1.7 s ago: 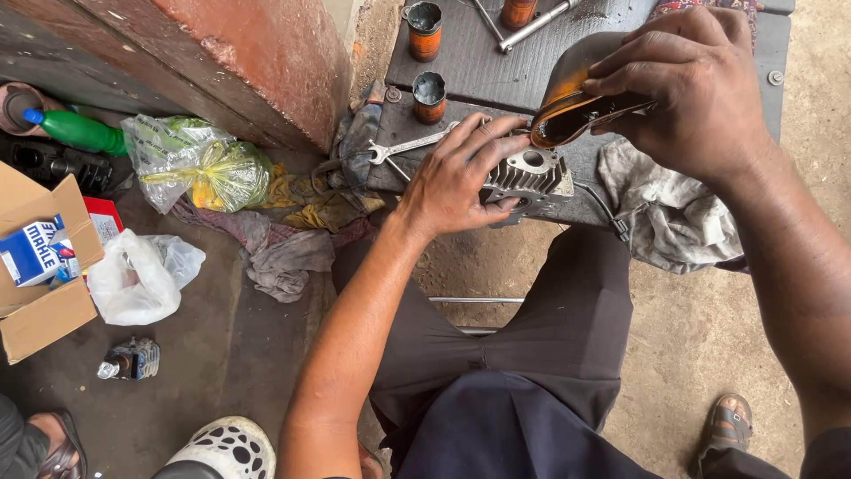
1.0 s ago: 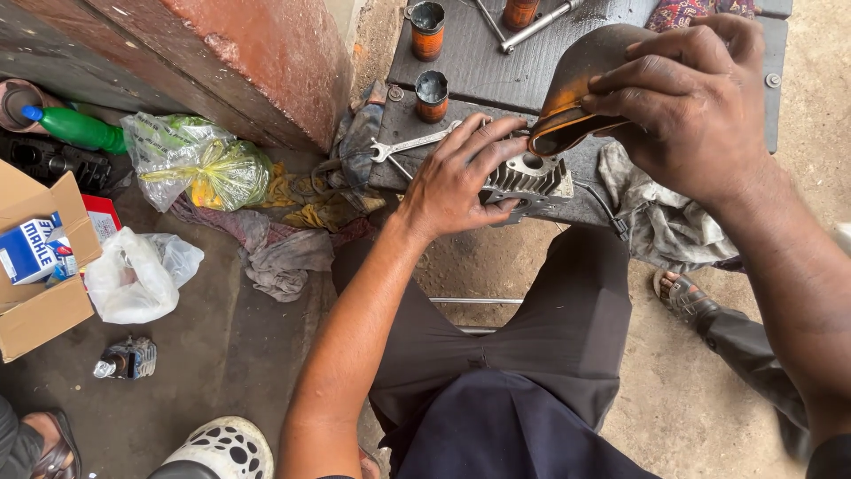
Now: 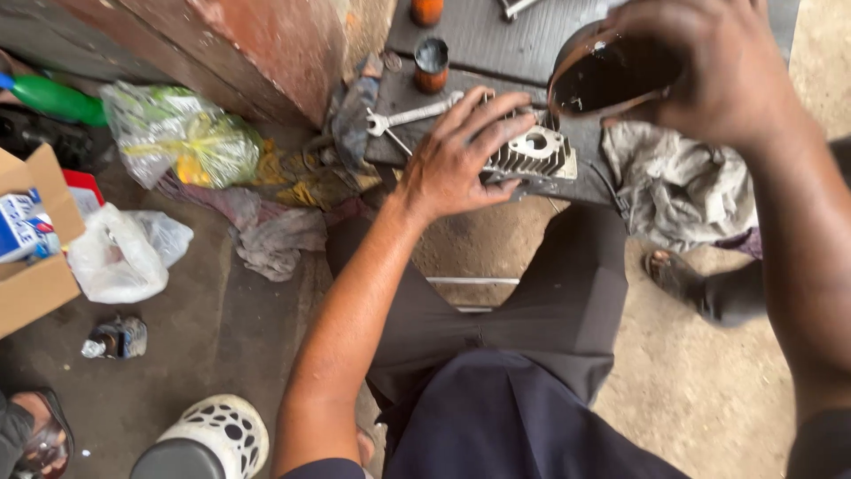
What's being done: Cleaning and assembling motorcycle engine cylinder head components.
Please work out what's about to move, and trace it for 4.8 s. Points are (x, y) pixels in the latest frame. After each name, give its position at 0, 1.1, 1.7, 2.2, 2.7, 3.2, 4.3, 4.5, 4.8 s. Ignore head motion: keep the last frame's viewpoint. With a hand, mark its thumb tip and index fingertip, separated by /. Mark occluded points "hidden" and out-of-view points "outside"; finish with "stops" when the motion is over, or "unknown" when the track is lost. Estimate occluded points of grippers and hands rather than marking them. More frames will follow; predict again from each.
orange-brown plastic bowl: (612, 73) (642, 32) stops
silver cylinder head with sensor wire: (529, 153) (535, 170) (835, 127) (810, 95) (746, 136) outside (597, 129) (644, 116) (644, 116)
dirty white rag: (678, 184) (678, 184) (678, 184) (678, 184) (678, 184) (678, 184) (697, 180) (750, 187) (804, 278)
left hand: (516, 186)/(529, 119) (515, 201)/(525, 144) (702, 74)/outside (700, 85)/outside (718, 147)/(668, 66) outside (567, 116)/(539, 74) (618, 195)/(627, 156) (709, 329)/(759, 259)
right hand: (612, 115)/(619, 35) (606, 157)/(535, 114) outside (810, 54)/(686, 40) (750, 160)/(726, 153) (789, 161)/(738, 158) (693, 169)/(709, 156) (784, 181)/(773, 171) (781, 266)/(747, 227)

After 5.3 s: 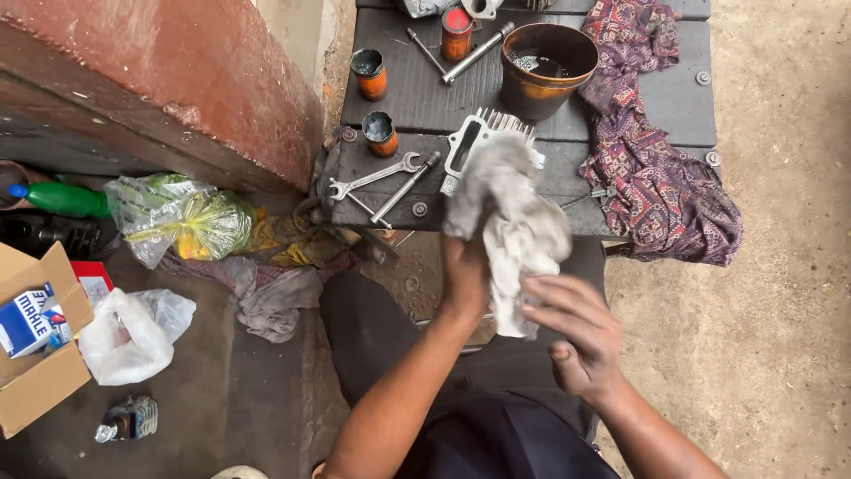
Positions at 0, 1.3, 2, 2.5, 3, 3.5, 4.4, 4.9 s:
silver cylinder head with intake pipe: (505, 5) (505, 5) (505, 5) (505, 5) (505, 5) (505, 5) outside outside
dirty white rag: (512, 229) (566, 277) (517, 311) (464, 273) (576, 303) (742, 175) (725, 184) (727, 174)
left hand: (510, 220)/(523, 216) (612, 351)/(611, 247) (510, 308)/(511, 286) (579, 323)/(573, 299) (575, 310)/(572, 278) (538, 111)/(513, 60) outside (432, 35)/outside
right hand: (557, 344)/(532, 289) (541, 328)/(553, 285) (598, 392)/(541, 253) (543, 457)/(498, 347) (579, 307)/(576, 290) (639, 144)/(666, 131) (622, 145)/(642, 138) (621, 136)/(656, 133)

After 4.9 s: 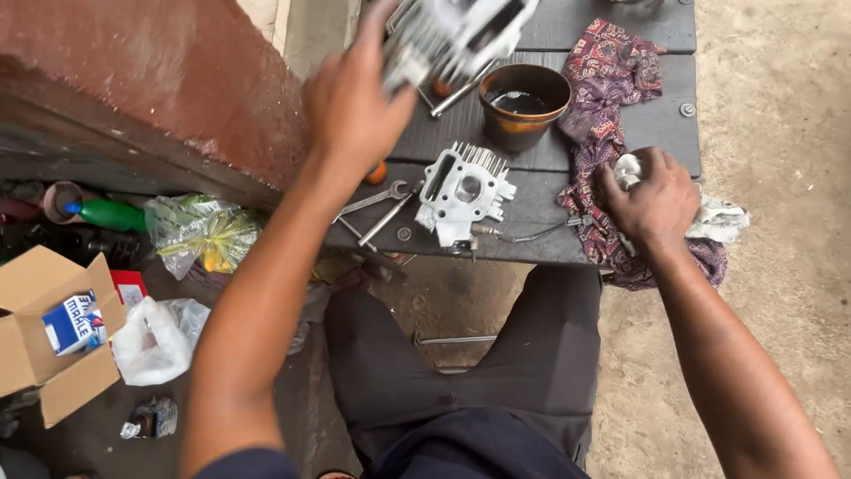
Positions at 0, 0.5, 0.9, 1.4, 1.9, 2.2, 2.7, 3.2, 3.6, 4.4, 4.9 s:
silver cylinder head with sensor wire: (464, 193) (464, 193) (444, 205) (485, 211) outside outside (522, 24) stops
silver cylinder head with intake pipe: (455, 33) (312, 261) (332, 289) (374, 271) (462, 229) (463, 214) (443, 212) (474, 215) (488, 212) (480, 212) (480, 214)
dirty white rag: (702, 216) (651, 228) stops
left hand: (403, 91)/(384, 13) (290, 324)/(253, 278) (316, 344)/(287, 303) (354, 318)/(333, 276) (434, 276)/(426, 233) (434, 273)/(425, 231) (421, 270)/(408, 227) (427, 252)/(432, 201) (503, 241)/(475, 194) (490, 210)/(458, 200) (401, 260)/(413, 250)
right hand: (600, 175)/(637, 172) (460, 257)/(498, 151) (435, 279)/(445, 157) (472, 263)/(489, 152) (576, 53)/outside (495, 33)/outside (535, 68)/outside (552, 222)/(573, 188) (523, 198)/(540, 176) (516, 198)/(511, 180) (521, 200)/(515, 188)

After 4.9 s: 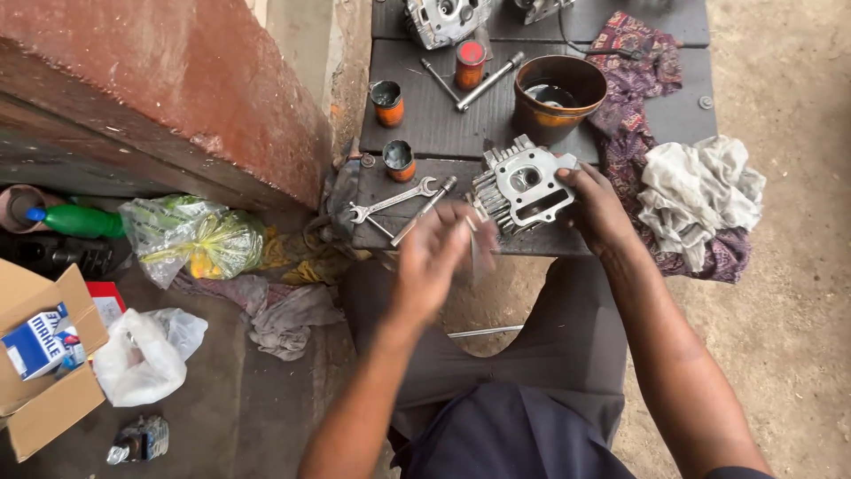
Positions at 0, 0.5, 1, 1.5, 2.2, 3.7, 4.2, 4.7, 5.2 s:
silver cylinder head with intake pipe: (524, 188) (521, 189) (516, 189) (511, 191) (523, 193) (547, 182) stops
dirty white rag: (699, 194) (699, 194) (699, 194) (699, 194) (699, 194) (588, 258) (579, 267) (593, 303) (597, 311)
left hand: (468, 229)/(477, 219) (483, 214)/(470, 212) (489, 200)/(478, 204) (492, 200)/(484, 201) (493, 201)/(478, 205) (574, 270)/(579, 283) (548, 276)/(554, 268) (533, 265)/(528, 262) (539, 297)/(557, 291)
right hand: (561, 174)/(548, 164) (561, 201)/(589, 170) (526, 203)/(540, 176) (515, 194)/(538, 179) (664, 113)/(664, 121) (593, 267)/(600, 256) (565, 282)/(576, 261) (554, 308)/(564, 285) (547, 298)/(558, 265)

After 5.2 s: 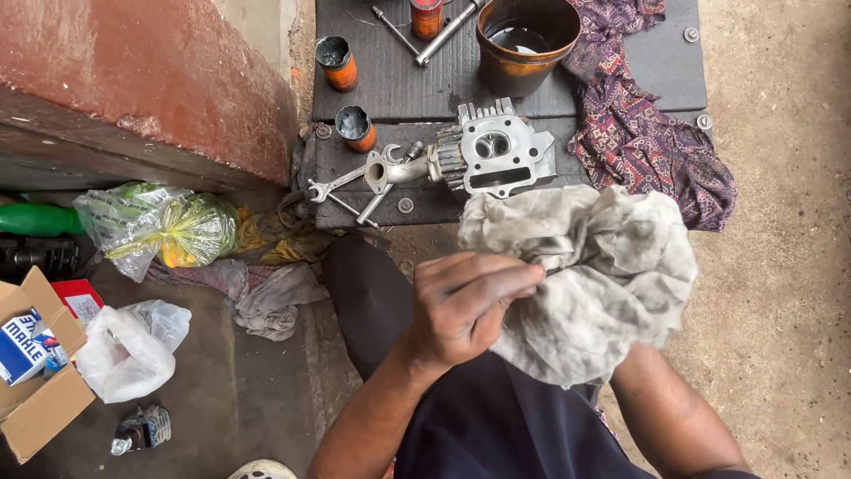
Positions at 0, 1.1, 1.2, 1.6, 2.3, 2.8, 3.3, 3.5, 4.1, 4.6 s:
dirty white rag: (585, 277) (538, 266) (544, 266) (609, 245) (545, 294) (520, 255) (560, 248) (565, 280) (553, 328) (544, 291)
steel engine valve: hidden (468, 246) (470, 245) (479, 241) (495, 234) (560, 280) (544, 352) (477, 252) (488, 288) (489, 290)
steel engine valve: hidden (571, 233) (580, 254) (682, 160) hidden hidden hidden hidden (537, 278) (534, 274)
left hand: (514, 276)/(532, 270) (534, 281)/(525, 262) (537, 274)/(529, 228) (574, 307)/(585, 289) (482, 221)/(493, 218) (562, 283)/(574, 283) (551, 345)/(561, 351) (502, 280)/(509, 264) (543, 296)/(540, 266) (534, 273)/(502, 273)
right hand: (531, 267)/(542, 231) (570, 279)/(557, 283) (575, 284)/(563, 297) (642, 229)/(624, 218) (559, 275)/(542, 262) (546, 255)/(548, 242) (608, 225)/(582, 220) (593, 241)/(565, 232) (557, 291)/(532, 282) (531, 305)/(528, 285)

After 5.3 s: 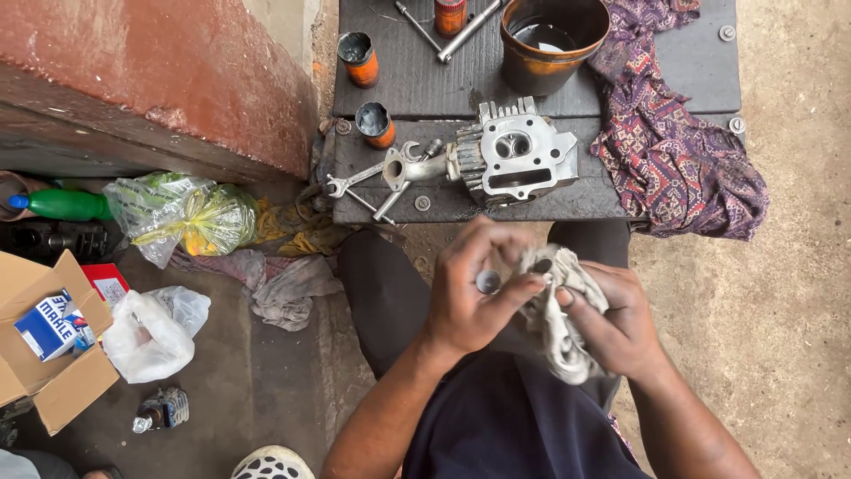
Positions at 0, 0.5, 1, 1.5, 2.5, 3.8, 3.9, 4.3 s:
dirty white rag: (564, 310) (569, 328) (564, 308) (566, 318) (591, 124) (546, 128) (546, 126) (550, 122)
steel engine valve: (488, 282) (496, 283) (459, 276) (484, 281) (430, 289) (416, 301) (414, 299) (425, 294)
steel engine valve: (540, 267) (542, 271) (521, 266) (507, 260) (483, 250) (462, 267) (460, 264) (475, 264)
left hand: (549, 272)/(523, 242) (552, 292)/(562, 270) (519, 280)/(520, 247) (535, 280)/(525, 287) (475, 264)/(473, 248) (461, 277)/(463, 265) (456, 276)/(459, 265) (470, 274)/(473, 265)
right hand: (556, 295)/(550, 292) (562, 296)/(546, 291) (598, 266)/(569, 247) (584, 256)/(562, 247) (523, 196)/(552, 147) (510, 198)/(526, 129) (507, 197)/(526, 132) (498, 209)/(512, 145)

